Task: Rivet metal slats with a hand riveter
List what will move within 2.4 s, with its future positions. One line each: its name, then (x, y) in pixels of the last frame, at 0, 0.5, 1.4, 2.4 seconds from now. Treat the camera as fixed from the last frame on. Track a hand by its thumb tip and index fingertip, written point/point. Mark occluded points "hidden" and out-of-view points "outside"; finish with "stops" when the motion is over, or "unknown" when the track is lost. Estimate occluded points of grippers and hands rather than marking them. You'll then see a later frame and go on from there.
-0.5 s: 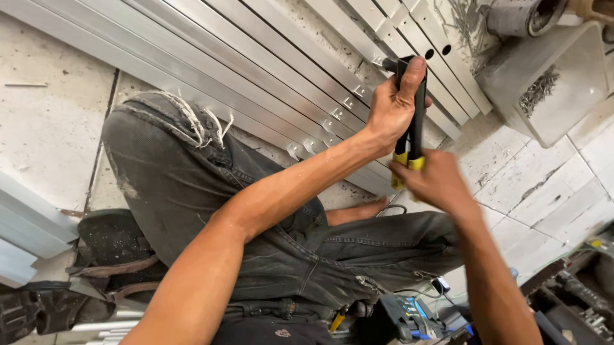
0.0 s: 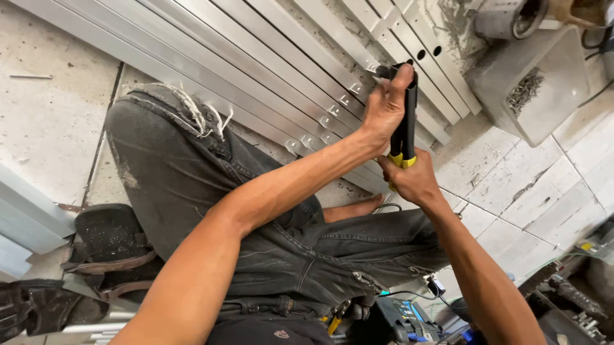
black hand riveter with yellow grips: (405, 120) (423, 168) (350, 243) (349, 288)
left hand: (412, 68)/(407, 100) (471, 169)/(451, 175) (366, 262)/(346, 256) (331, 252)/(323, 239)
right hand: (382, 158)/(393, 170) (376, 196)/(378, 205) (504, 75)/(511, 72) outside/(421, 344)

